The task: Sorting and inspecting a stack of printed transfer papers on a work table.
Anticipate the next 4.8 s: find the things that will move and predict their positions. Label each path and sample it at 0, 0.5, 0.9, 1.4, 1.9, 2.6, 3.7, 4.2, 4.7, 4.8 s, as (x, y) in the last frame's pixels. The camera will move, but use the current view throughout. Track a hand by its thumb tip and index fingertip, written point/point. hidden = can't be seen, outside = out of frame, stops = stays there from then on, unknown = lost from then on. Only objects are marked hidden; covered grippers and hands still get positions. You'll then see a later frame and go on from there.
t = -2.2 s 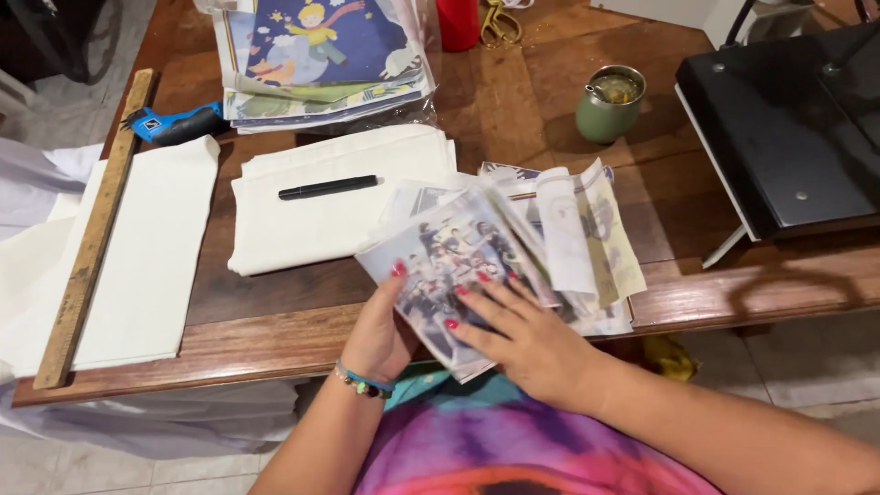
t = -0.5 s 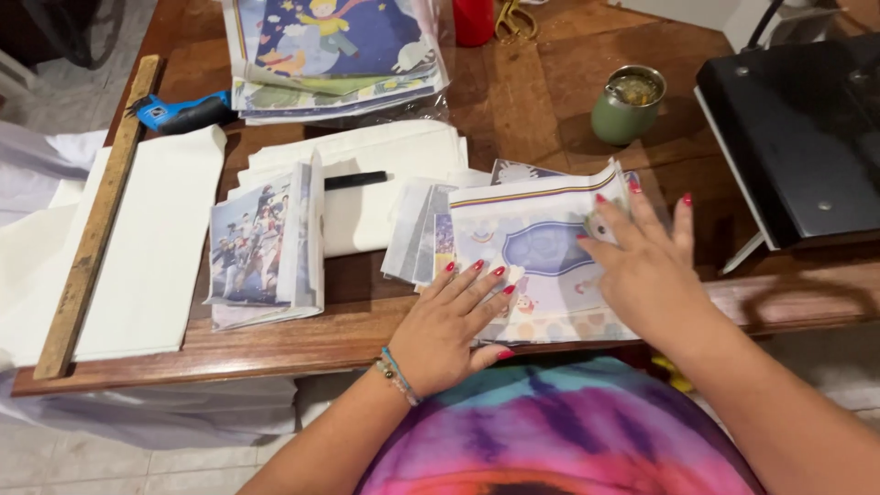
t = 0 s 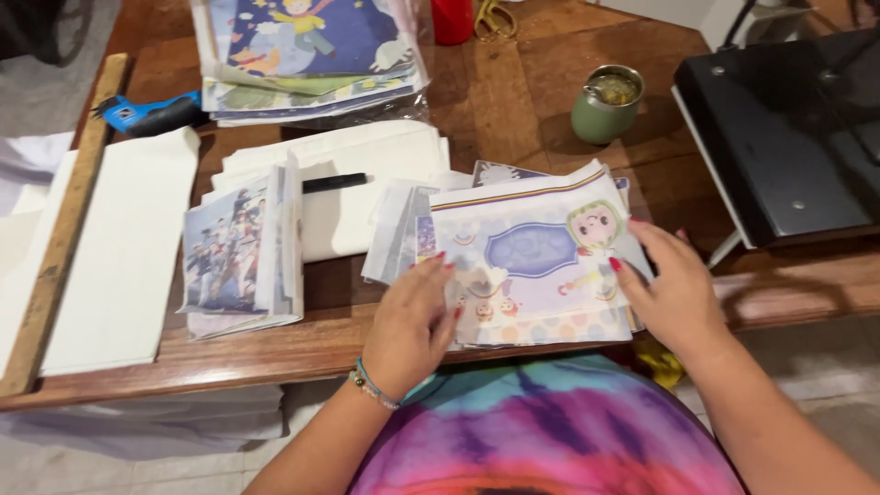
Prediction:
Among Us and Cocomelon transfer sheet: (533, 247) (533, 243) (527, 246) (515, 254) (418, 264) (426, 267) (420, 365) (414, 261) (409, 270) (411, 271)
left hand: (454, 311)/(457, 281) (447, 303)/(435, 274) (506, 309)/(511, 293) (458, 263)/(438, 227) (230, 276)/(219, 260) (238, 281)/(203, 232) (140, 311)/(115, 301) (180, 288)/(191, 309) (216, 287)/(225, 300) (219, 287)/(229, 301)
right hand: (625, 266)/(629, 222) (624, 258)/(634, 253) (575, 284)/(586, 287) (523, 354)/(524, 301) (606, 271)/(608, 236) (609, 252)/(625, 251) (730, 307)/(687, 261) (652, 186)/(655, 180) (595, 202)/(594, 198) (594, 204)/(593, 198)

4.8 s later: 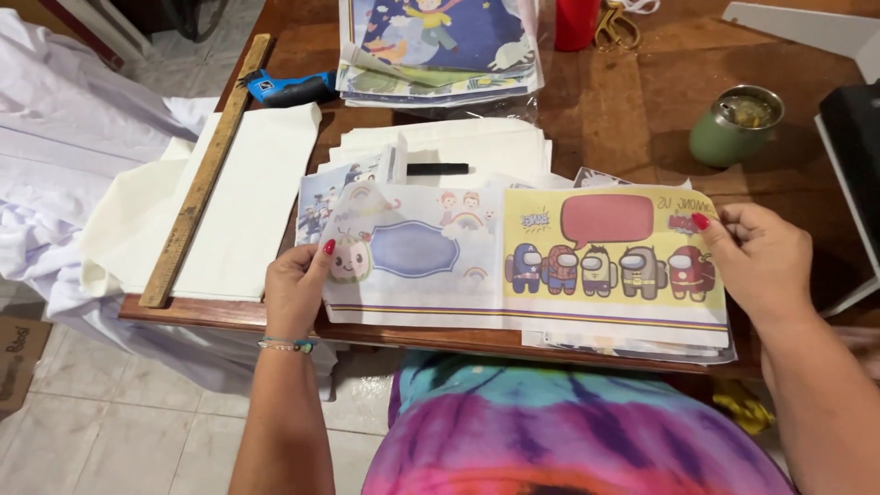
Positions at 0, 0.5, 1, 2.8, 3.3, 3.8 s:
Among Us and Cocomelon transfer sheet: (503, 261) (503, 258) (505, 263) (509, 266) (518, 268) (521, 265)
left hand: (330, 245)/(335, 260) (330, 245)/(336, 258) (336, 253)/(339, 264) (346, 254)/(350, 261) (355, 255)/(357, 263) (357, 255)/(358, 265)

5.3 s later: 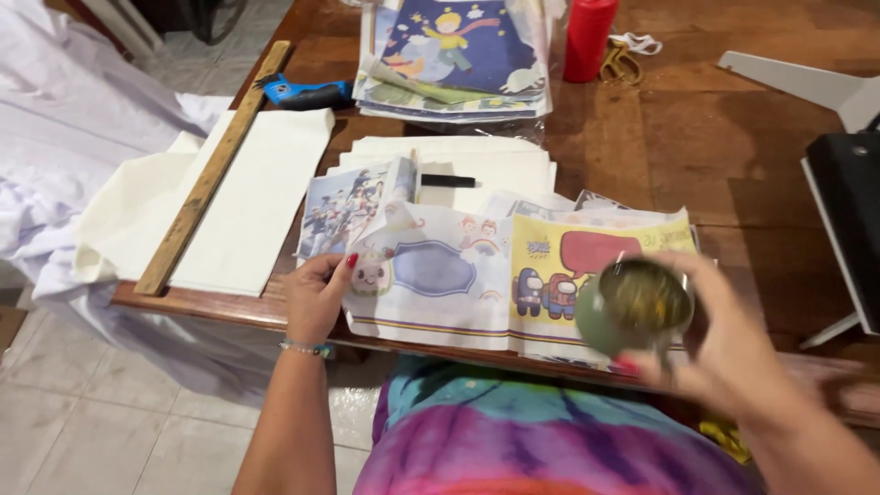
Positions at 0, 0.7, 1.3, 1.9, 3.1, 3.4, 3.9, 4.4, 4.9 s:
Among Us and Cocomelon transfer sheet: (510, 279) (509, 280) (512, 279) (521, 282) (682, 390) (720, 463) (691, 488) (574, 331) (524, 192)
green mate cup with metal straw: (634, 309) (594, 464) (593, 471) (605, 474) (707, 162) stops
left hand: (352, 259)/(354, 266) (340, 250)/(342, 272) (341, 250)/(338, 275) (533, 303)/(502, 256) outside outside (584, 467)/(634, 459) (454, 293)/(454, 261) (433, 186)/(425, 147)
right hand: (620, 365)/(651, 260) outside/(583, 407) outside/(577, 424) outside/(592, 422) (675, 171)/(742, 144) (676, 177)/(758, 150) (756, 465)/(668, 431) (684, 369)/(641, 324) (583, 218)/(607, 191)

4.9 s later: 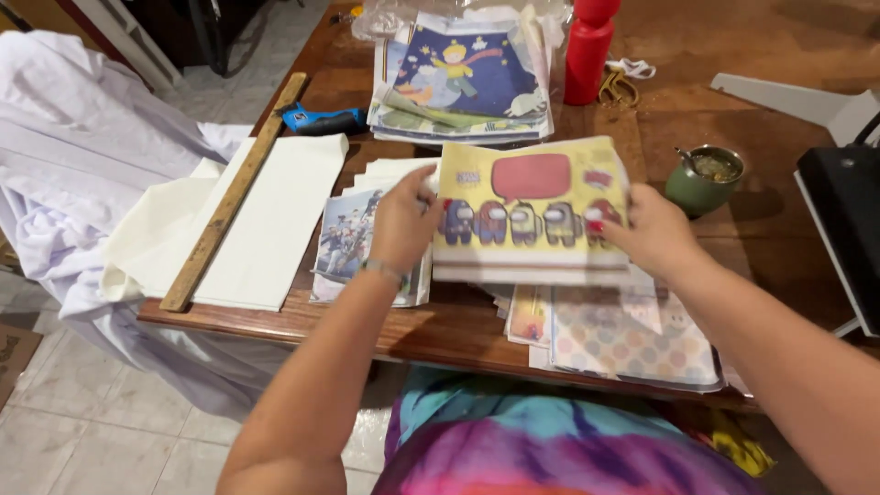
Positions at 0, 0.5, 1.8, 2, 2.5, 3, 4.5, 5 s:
Among Us and Cocomelon transfer sheet: (531, 210) (519, 165) stops
Pokemon and polka-dot Pocoyo transfer sheet: (630, 327) (630, 327) (630, 327) (630, 327) (630, 327) (628, 295) (550, 299) (552, 300)
left hand: (444, 206)/(436, 170) (444, 163)/(437, 121) (585, 374)/(595, 330) (589, 371)/(596, 327) (666, 340)/(670, 316) (678, 313)/(664, 311) (410, 278)/(402, 292) (412, 278)/(403, 296)
right hand: (588, 234)/(609, 209) (585, 166)/(599, 128) (691, 338)/(717, 302) (693, 337)/(715, 299) (693, 335)/(709, 304) (691, 339)/(705, 315) (707, 343)/(716, 308) (711, 338)/(718, 309)

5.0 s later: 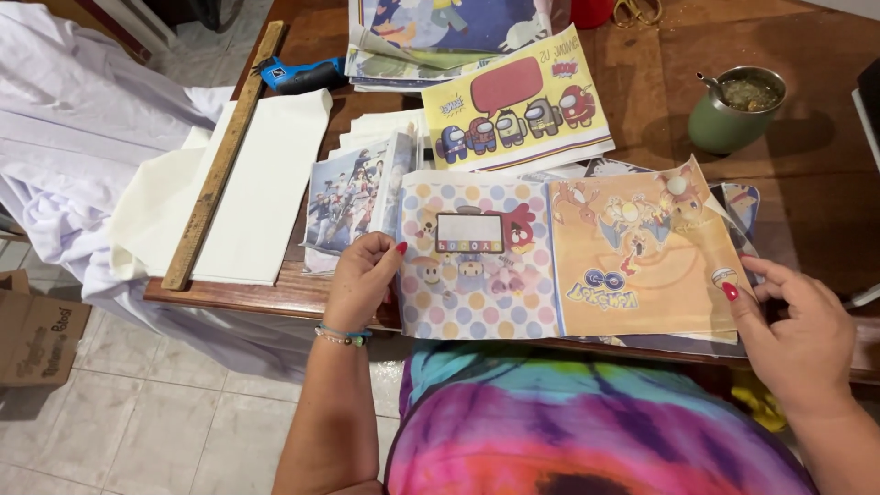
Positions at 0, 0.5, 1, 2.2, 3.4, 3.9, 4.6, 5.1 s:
Pokemon and polka-dot Pocoyo transfer sheet: (555, 258) (554, 259) (553, 258) (557, 259) (573, 327) (563, 316) (569, 324) (545, 303)
left hand: (402, 245)/(393, 264) (398, 246)/(392, 264) (399, 246)/(392, 267) (421, 275)/(424, 284) (596, 180)/(592, 211) (556, 192)/(545, 226) (555, 203)/(551, 234) (517, 188)/(520, 214)
right hand: (737, 292)/(748, 259) (736, 290)/(749, 260) (735, 292)/(748, 260) (741, 297)/(752, 266) (695, 274)/(737, 249) outside outside outside

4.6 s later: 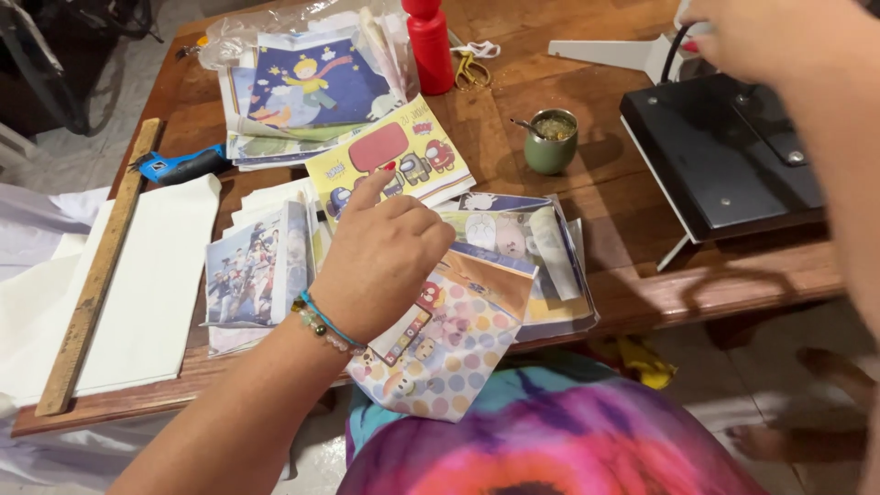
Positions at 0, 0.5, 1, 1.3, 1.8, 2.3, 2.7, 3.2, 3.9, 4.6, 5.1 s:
Pokemon and polka-dot Pocoyo transfer sheet: (454, 323) (434, 311) (435, 310) (441, 285) (431, 211) (395, 200) (430, 272) (433, 302) (443, 299) stops
left hand: (422, 229)/(424, 253) (390, 222)/(396, 243) (396, 223)/(404, 240) (389, 185)/(400, 193) (305, 83)/(302, 86) (177, 111)/(122, 147) (256, 226)/(250, 264) (293, 288)/(285, 323) (300, 308)/(307, 316) (299, 313)/(304, 315) (293, 306)/(298, 316)
right hand: (719, 36)/(711, 33) outside/(675, 13) (586, 235)/(584, 214) (518, 309)/(524, 225) (513, 350)/(502, 305) (561, 259)/(562, 253) (571, 211)/(578, 208) (555, 258)/(576, 197) (564, 249)/(580, 213) (574, 249)/(585, 215) (572, 250)/(582, 217)

